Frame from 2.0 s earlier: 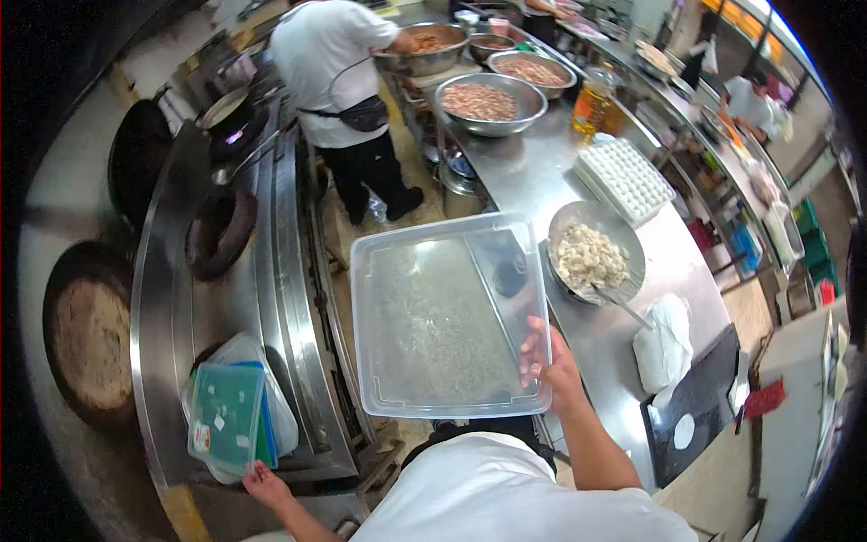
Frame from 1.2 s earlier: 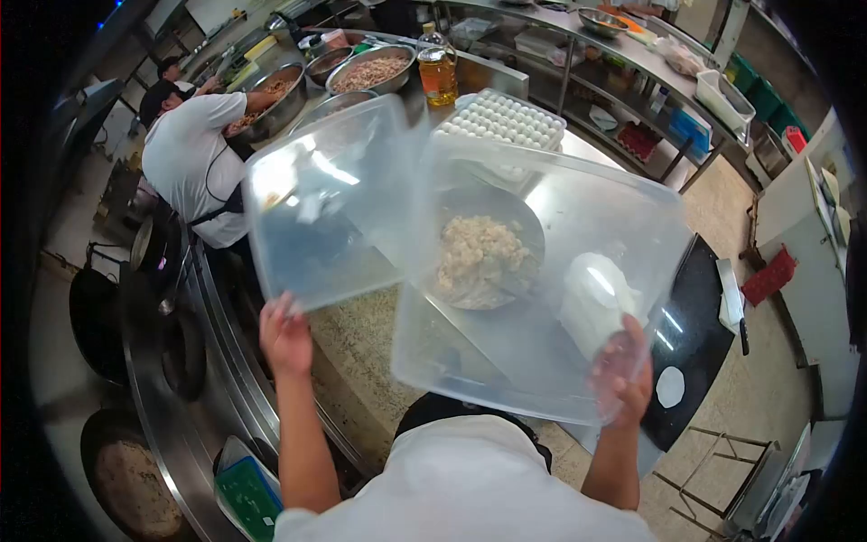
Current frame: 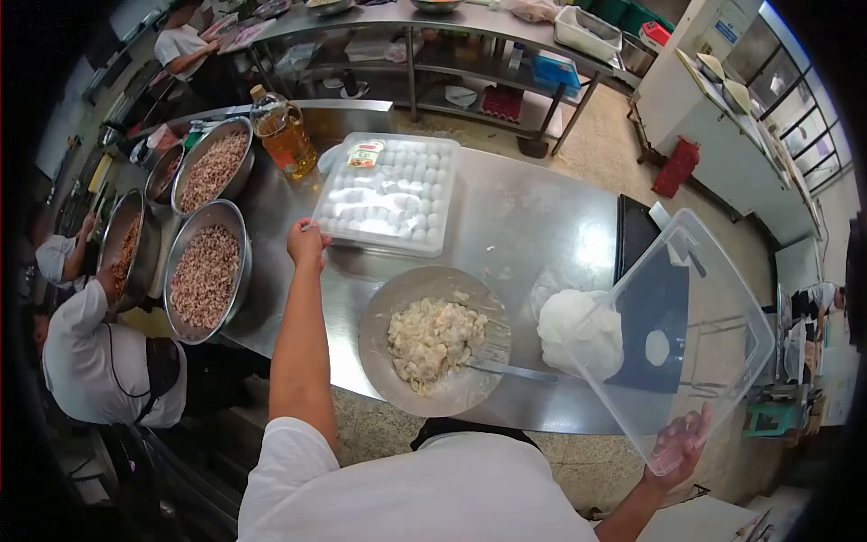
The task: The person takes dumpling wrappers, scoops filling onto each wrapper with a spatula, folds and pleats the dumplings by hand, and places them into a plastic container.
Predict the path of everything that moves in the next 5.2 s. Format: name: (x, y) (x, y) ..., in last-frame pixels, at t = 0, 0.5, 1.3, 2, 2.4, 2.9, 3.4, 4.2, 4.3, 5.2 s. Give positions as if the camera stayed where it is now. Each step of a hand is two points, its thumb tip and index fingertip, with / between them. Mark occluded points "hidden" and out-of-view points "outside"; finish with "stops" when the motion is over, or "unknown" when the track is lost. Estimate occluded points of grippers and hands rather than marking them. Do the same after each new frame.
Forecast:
clear square plastic container: (671, 341) (693, 350) (720, 370) (733, 362) (724, 365) (705, 336) (657, 326) stops
round white dumpling wrapper: (657, 348) (657, 348) (657, 348) (657, 348) (660, 351) (648, 385) (570, 415) (425, 456) (418, 455) (451, 431)
flat metal spatula: (512, 370) (512, 370) (512, 370) (512, 370) (512, 370) (512, 370) (512, 370) (493, 350) (488, 360) (478, 409)
left hand: (316, 220)/(314, 218) (316, 220)/(316, 220) (434, 225)/(425, 195) (654, 346)/(660, 326) (660, 347)/(666, 333) (655, 372)/(650, 373) (547, 412)/(549, 407) (415, 462)/(421, 461) (411, 462)/(412, 462) (414, 432)/(433, 413)
right hand: (689, 437)/(706, 397) (696, 442)/(713, 410) (710, 456)/(728, 430) (730, 419)/(735, 401) (729, 415)/(731, 396) (728, 377)/(721, 354) (694, 337)/(694, 331) (512, 364)/(513, 360) (516, 368)/(515, 365) (523, 412)/(505, 413)

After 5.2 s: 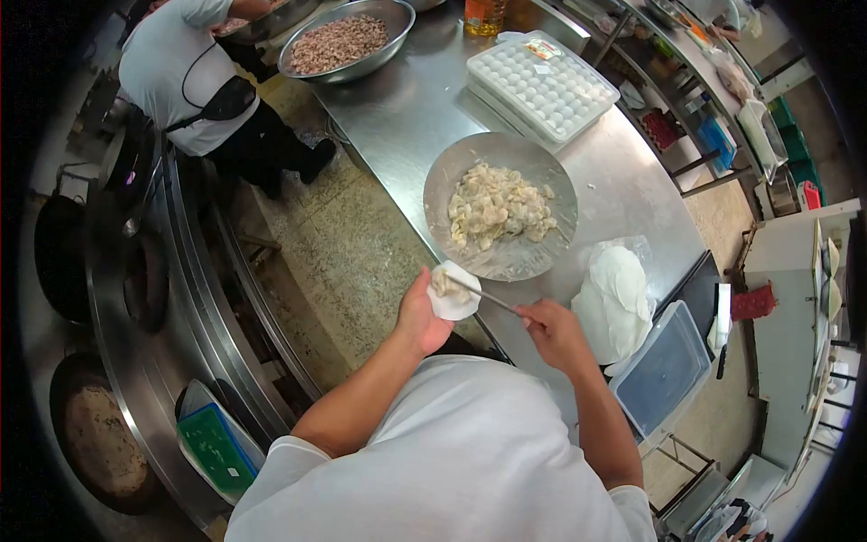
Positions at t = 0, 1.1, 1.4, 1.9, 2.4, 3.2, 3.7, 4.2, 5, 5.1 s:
round white dumpling wrapper: (454, 291) (480, 267) (479, 268) (568, 306) (588, 393) (611, 389) (623, 403) (627, 398) (648, 408) (648, 410)
flat metal spatula: (488, 297) (543, 278) (551, 246) (556, 271) stops
left hand: (424, 262)/(452, 262) (459, 234)/(488, 243) (448, 230)/(480, 231) (523, 282)/(573, 284) (584, 414)/(628, 373) (617, 405)/(629, 384) (610, 411)/(631, 392) (618, 415)/(633, 393) (624, 416)/(639, 390) (626, 417)/(642, 388)
right hand: (532, 320)/(518, 306) (593, 308)/(584, 295) (578, 268)/(579, 268) (566, 330)/(588, 323) (599, 395)/(626, 388) (608, 401)/(630, 396) (625, 401)/(643, 402) (620, 398)/(637, 397) (625, 404)/(650, 403) (633, 399)/(658, 397)

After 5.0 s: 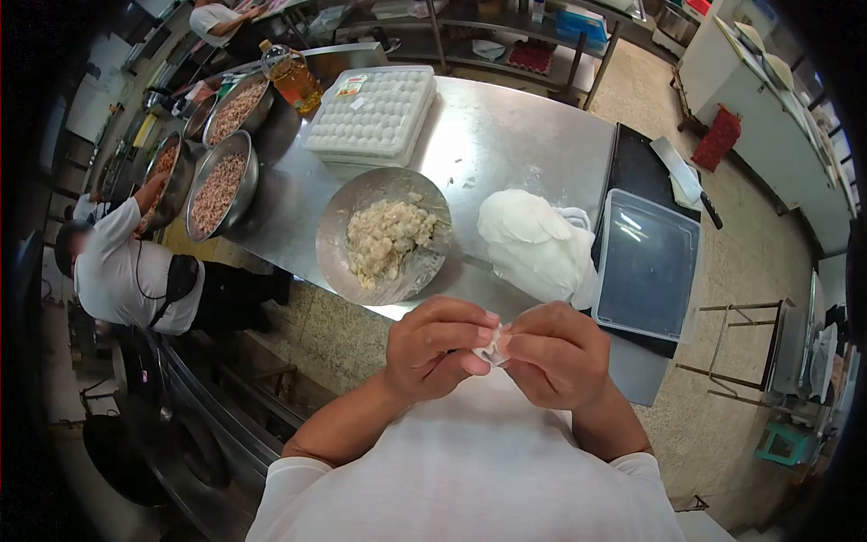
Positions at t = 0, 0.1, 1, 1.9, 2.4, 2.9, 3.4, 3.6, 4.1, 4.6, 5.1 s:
round white dumpling wrapper: (493, 348) (494, 350) (527, 317) (695, 323) (677, 330) stops
round white dumpling wrapper: hidden hidden hidden hidden hidden hidden hidden hidden (578, 243) (587, 254) (516, 272)
left hand: (491, 367)/(487, 332) (497, 367)/(494, 328) (517, 308)/(529, 259) (588, 265)/(590, 244) (578, 239)/(566, 220) (578, 237)/(566, 224) (579, 225)/(567, 222) (580, 228)/(569, 222) (571, 237)/(573, 225) (526, 296)/(528, 284) (454, 277)/(479, 268)
right hand: (492, 353)/(502, 341) (498, 343)/(508, 329) (528, 345)/(538, 294) (699, 331)/(704, 315) (688, 334)/(683, 324) (680, 348)/(682, 323) (666, 341)/(673, 327) (657, 339)/(662, 329) (574, 256)/(585, 252) (602, 243)/(603, 236) (533, 279)/(523, 265)

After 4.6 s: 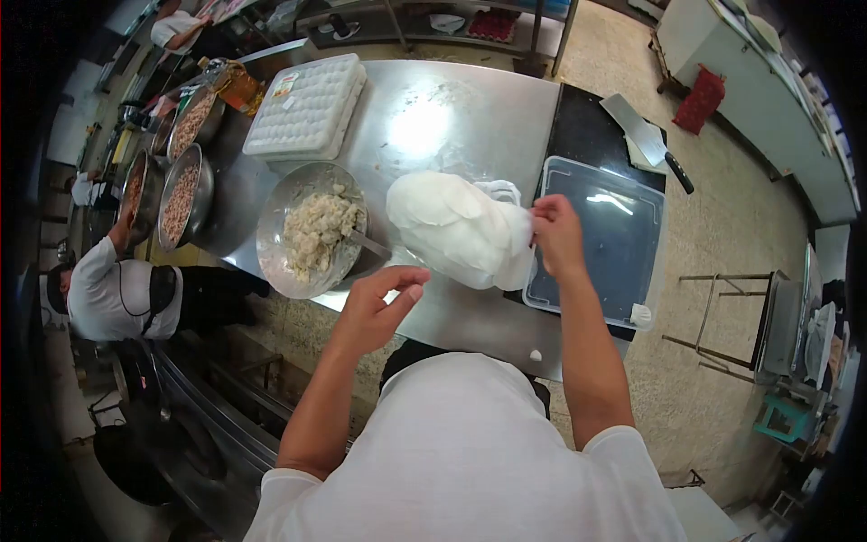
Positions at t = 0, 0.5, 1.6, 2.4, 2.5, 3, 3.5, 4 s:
round white dumpling wrapper: (513, 230) (397, 262) (321, 326) (310, 326) (304, 325) (321, 324) (297, 311) (270, 307)
flat metal spatula: (366, 243) (366, 243) (337, 250) (309, 321) (308, 304) (324, 284) (321, 274) hidden
left hand: (417, 285)/(423, 271) (340, 272)/(375, 258) (299, 316)/(317, 308) (278, 315)/(304, 302) (273, 318)/(298, 302) (289, 314)/(311, 302) (266, 304)/(291, 287) (227, 319)/(270, 283)
right hand: (532, 217)/(532, 209) (415, 268)/(401, 255) (366, 247)/(366, 243) (354, 302)/(337, 303) (348, 294)/(331, 294) (367, 276)/(359, 272) (362, 272)/(347, 270) (304, 315)/(290, 307)

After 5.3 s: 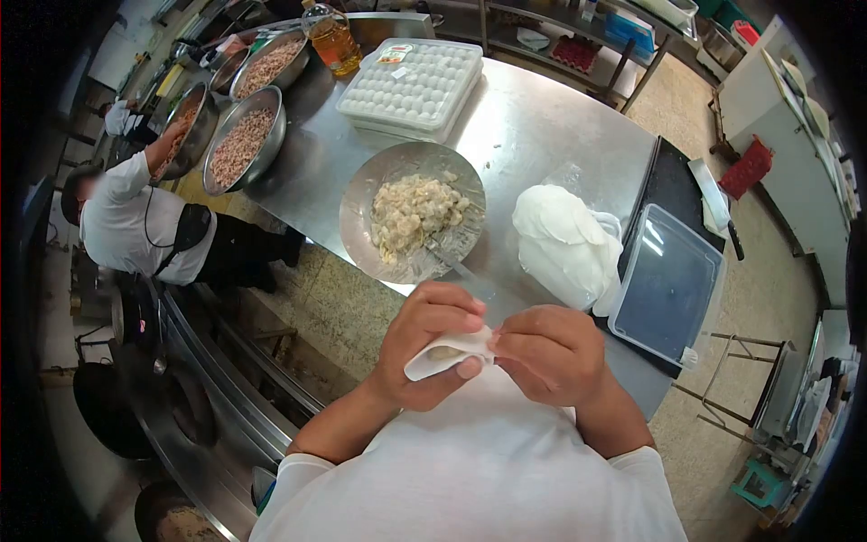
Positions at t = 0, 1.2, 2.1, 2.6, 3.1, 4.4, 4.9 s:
round white dumpling wrapper: (450, 355) (473, 352) (486, 337) (509, 304) (565, 320) (679, 356) (678, 355)
left hand: (482, 351)/(478, 323) (486, 355)/(485, 331) (490, 351)/(487, 315) (490, 315)/(499, 259) (545, 307)/(560, 265) (603, 257)/(599, 224) (608, 242)/(596, 223)
right hand: (491, 352)/(497, 338) (489, 348)/(496, 340) (493, 342)/(501, 328) (513, 329)/(528, 320) (559, 339)/(579, 299) (686, 363)/(685, 351) (678, 369)/(681, 352)

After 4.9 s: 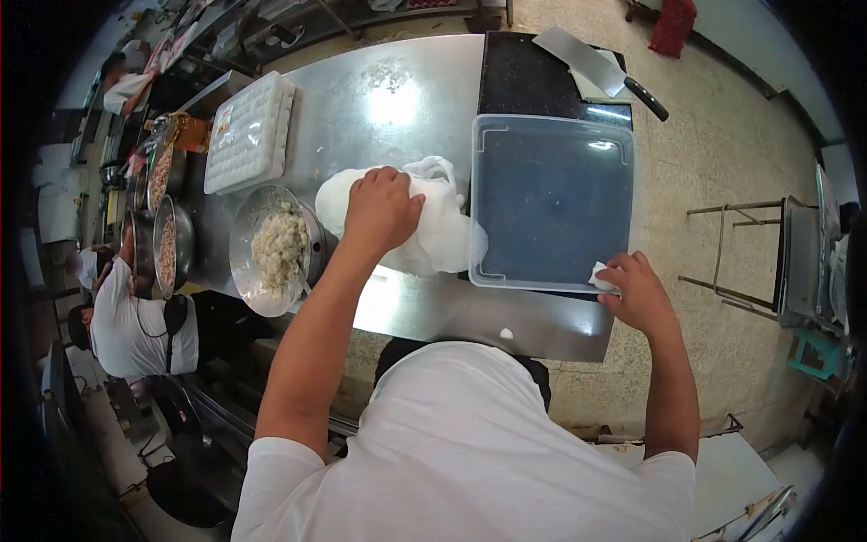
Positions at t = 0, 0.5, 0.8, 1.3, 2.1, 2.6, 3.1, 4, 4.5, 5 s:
round white dumpling wrapper: hidden hidden (452, 246) (310, 327) (241, 343) (288, 340) (299, 331) (289, 339) (291, 335) (291, 333)
flat metal spatula: (302, 282) (302, 282) (302, 282) (297, 283) (289, 285) (296, 274) (302, 319) (288, 283) (278, 287) (290, 287)
left hand: (419, 194)/(401, 180) (415, 178)/(416, 170) (442, 217)/(453, 208) (290, 310)/(288, 286) (228, 349)/(233, 336) (270, 335)/(283, 324) (274, 326)/(290, 311) (267, 337)/(281, 323) stops
right hand: (606, 296)/(602, 273) (599, 299)/(596, 274) (586, 292)/(588, 261) (375, 291)/(376, 271) (291, 281)/(295, 279) (297, 264)/(298, 263) (316, 304)/(304, 305) (284, 279)/(288, 275) (284, 286)/(287, 283) (295, 284)/(297, 282)

